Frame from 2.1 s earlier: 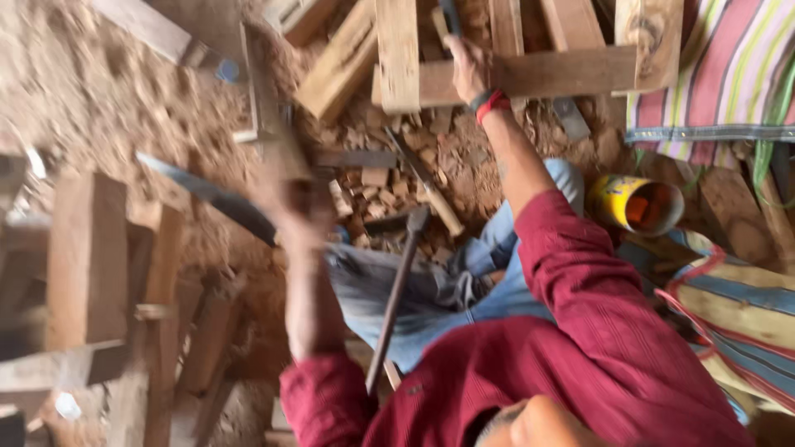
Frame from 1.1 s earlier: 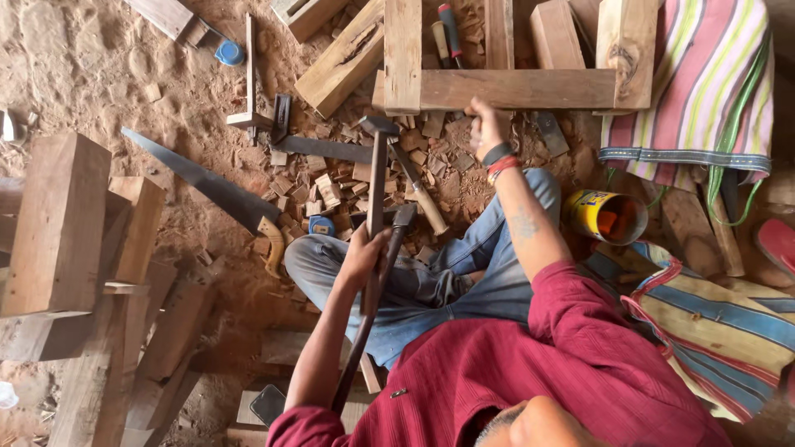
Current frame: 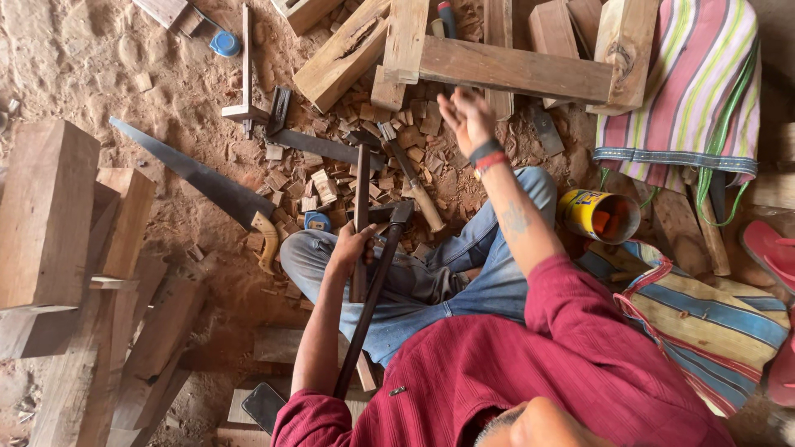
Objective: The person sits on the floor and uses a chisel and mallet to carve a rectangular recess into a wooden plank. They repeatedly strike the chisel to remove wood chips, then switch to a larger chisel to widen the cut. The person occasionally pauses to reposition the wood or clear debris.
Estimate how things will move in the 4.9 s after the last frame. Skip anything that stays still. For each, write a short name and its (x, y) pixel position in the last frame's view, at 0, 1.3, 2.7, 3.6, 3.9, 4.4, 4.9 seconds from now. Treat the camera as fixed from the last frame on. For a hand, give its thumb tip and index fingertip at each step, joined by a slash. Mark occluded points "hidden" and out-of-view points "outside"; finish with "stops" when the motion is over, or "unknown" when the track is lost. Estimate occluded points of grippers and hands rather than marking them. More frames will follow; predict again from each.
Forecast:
wooden-handled hammer: (361, 205) (385, 100) (388, 75) (381, 124) (376, 154) (353, 171) (378, 80)
left hand: (375, 225)/(369, 228) (380, 154)/(371, 151) (385, 155)/(375, 154) (382, 174)/(367, 174) (374, 205)/(360, 209) (369, 210)/(359, 215) (380, 143)/(366, 145)
right hand: (456, 93)/(458, 90) (402, 38)/(411, 39) (453, 42)/(449, 37) (450, 45)/(450, 37) (449, 17)/(440, 9) (399, 28)/(401, 18) (401, 34)/outside

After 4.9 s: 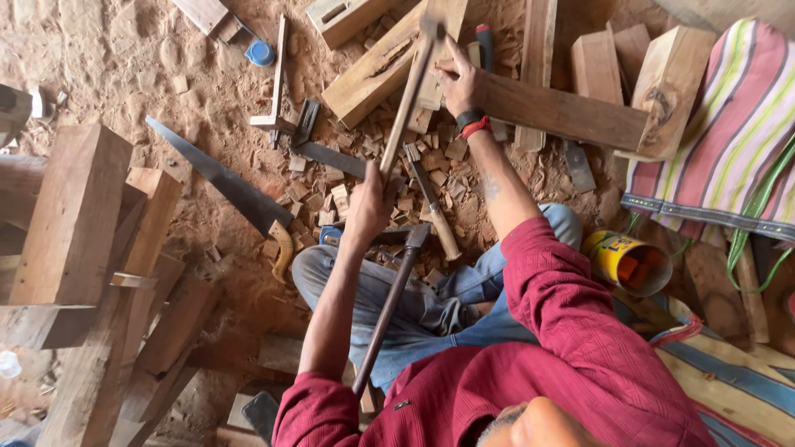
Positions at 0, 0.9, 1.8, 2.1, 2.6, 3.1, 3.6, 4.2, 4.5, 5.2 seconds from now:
wooden-handled hammer: (404, 114) (371, 101) (349, 182) (315, 249) (314, 266) stops
joined wooden frame with two legs: (547, 109) (543, 113) (541, 118) (524, 102) (514, 195) (382, 324) outside hidden hidden hidden
left hand: (399, 176)/(385, 175) (372, 184)/(367, 171) (344, 249)/(328, 229) (315, 283)/(293, 274) (352, 252)/(383, 232) (292, 397)/(274, 352) outside (302, 314)/(289, 303) (415, 346)/(412, 316) (408, 299)/(408, 285)
right hand: (433, 64)/(445, 21) (480, 79)/(489, 73) (475, 109)/(489, 78) (515, 139)/(527, 80) (532, 232)/(501, 159) (444, 283)/(366, 279) (301, 288)/(223, 302) (532, 286)/(533, 270) (535, 301)/(536, 286) (555, 311)/(582, 285)

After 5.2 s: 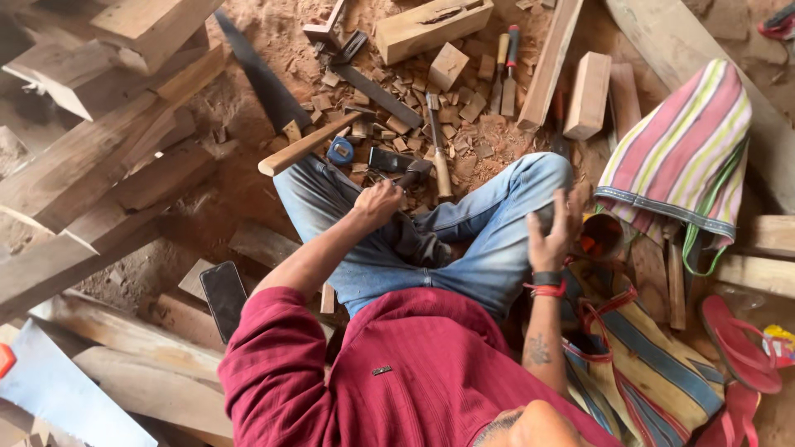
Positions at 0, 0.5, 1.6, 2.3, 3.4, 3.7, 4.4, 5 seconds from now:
long dark iron bar tool: (373, 217) (390, 198) (371, 210) (404, 189) (413, 170) stops
cracked mortised wooden block: (432, 27) (432, 27) (432, 27) (432, 27) outside outside outside outside
left hand: (390, 203)/(394, 191) (403, 187)/(402, 181) (395, 203)/(386, 195) (415, 200)/(402, 187) (352, 10)/(345, 17) outside outside outside
right hand: (526, 215)/(555, 192) (578, 218)/(571, 197) (546, 319)/(522, 301) (613, 254)/(577, 240) (386, 6)/outside outside outside (385, 18)/outside

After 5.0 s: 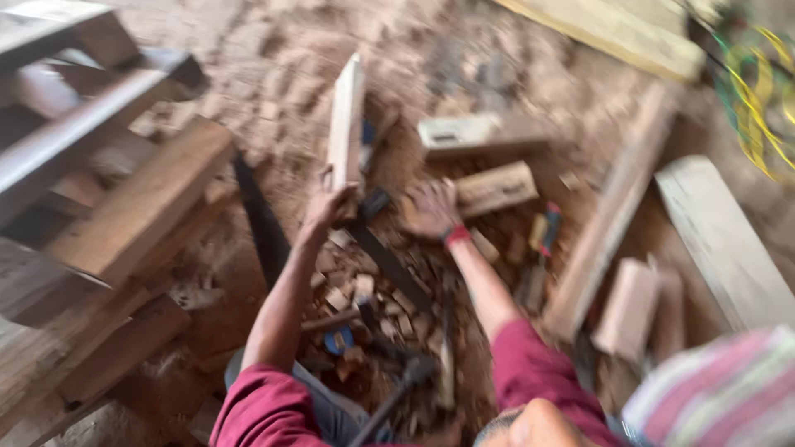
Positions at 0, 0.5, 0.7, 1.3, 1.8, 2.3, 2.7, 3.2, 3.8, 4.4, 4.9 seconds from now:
wooden plank with tenon ends: (344, 130) (396, 290) (476, 348) (625, 434) (700, 421) (702, 438) (701, 439) (700, 440) outside (713, 445) (722, 442)
cracked mortised wooden block: (478, 195) (487, 263) (513, 330) (513, 330) (526, 301) (570, 365) (513, 322) (513, 332) stops
long narrow wooden rail: (612, 209) (612, 209) (612, 209) (612, 209) (612, 209) (612, 209) (612, 209) (612, 209) (605, 271) (561, 286) (586, 282)
left hand: (351, 187)/(331, 166) (346, 397)/(344, 333) (405, 446)/(415, 379) (464, 382)/(457, 360) (479, 308)/(469, 269) (536, 389)/(540, 349) (497, 354)/(488, 328) (575, 429)/(574, 383) (615, 401)/(586, 392) (519, 397)/(503, 367) (492, 337)/(486, 307)
right hand: (394, 228)/(403, 188) (457, 314)/(457, 293) (515, 367)/(515, 333) (579, 436)/(583, 368) (651, 391)/(703, 348) (663, 408)/(736, 375) (663, 418)/(729, 380) (660, 418)/(720, 379) (678, 419)/(746, 384) (671, 419)/(748, 383) (686, 417)/(767, 387)

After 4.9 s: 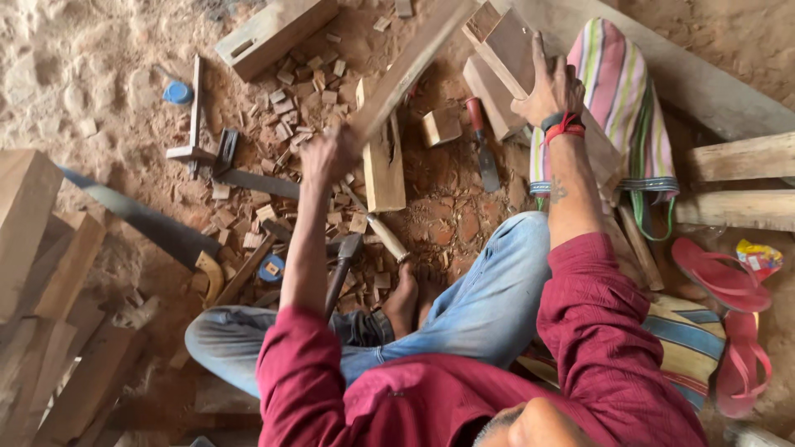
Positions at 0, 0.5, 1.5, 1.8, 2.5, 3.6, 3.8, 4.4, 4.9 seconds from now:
wooden plank with tenon ends: (549, 102) (498, 95) (522, 110) (524, 111) (496, 110) (462, 126) (463, 128) (474, 135) (462, 136)
long narrow wooden rail: (410, 65) (391, 80) (417, 100) (411, 77) (397, 91) stops
dark handsaw with wooden handle: (152, 226) (152, 226) (152, 226) (152, 226) (152, 226) (162, 231) (154, 226) (164, 214) (354, 187)
left hand: (358, 149)/(338, 130) (411, 202)/(373, 166) (429, 207)/(398, 182) (413, 132)/(389, 127) (363, 164)/(361, 121) (231, 271)/(220, 256) (224, 255)/(202, 250) (166, 242)/(164, 229) (357, 239)/(344, 210)
right hand: (520, 104)/(540, 31) (472, 115)/(469, 43) (495, 117)/(504, 49) (499, 120)/(506, 54) (462, 127)/(449, 64) (447, 122)/(446, 78) (462, 127)/(466, 86) (380, 140)/(391, 87) (373, 144)/(383, 85)

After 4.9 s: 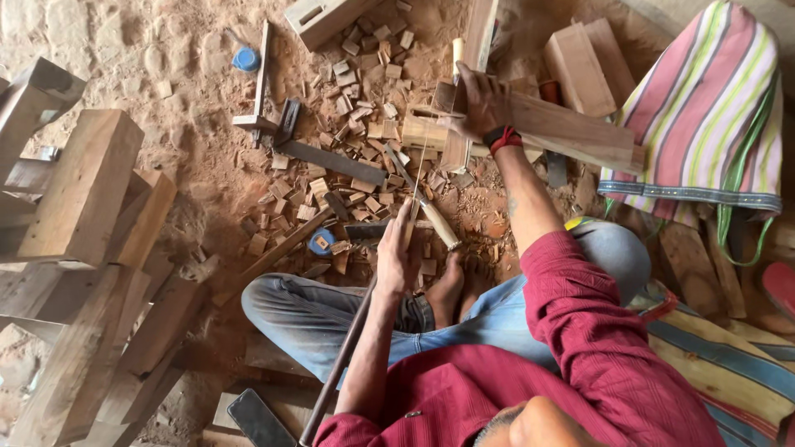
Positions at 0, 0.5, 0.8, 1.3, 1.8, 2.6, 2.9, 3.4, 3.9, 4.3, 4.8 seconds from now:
dark handsaw with wooden handle: (419, 174) (436, 116) (435, 108) (428, 139) (446, 84) (427, 157) (450, 73) (427, 153) (421, 191) (449, 77) (433, 141)
left hand: (416, 230)/(406, 199) (433, 185)/(422, 154) (441, 169)/(427, 138) (428, 212)/(416, 173) (447, 150)/(435, 110) (428, 247)/(416, 209) (453, 141)/(439, 103) (424, 238)/(414, 200) (408, 306)/(401, 271) (451, 146)/(437, 105) (426, 215)/(420, 177)
right hand: (439, 126)/(459, 61) (454, 117)/(444, 81) (447, 127)/(447, 88) (446, 119)/(457, 82) (451, 111)/(456, 81) (456, 70)/(466, 61) (465, 72)/(466, 65) (465, 65)/(469, 60) (475, 71)/(469, 71) (470, 69)/(470, 72) (458, 77)/(468, 74)

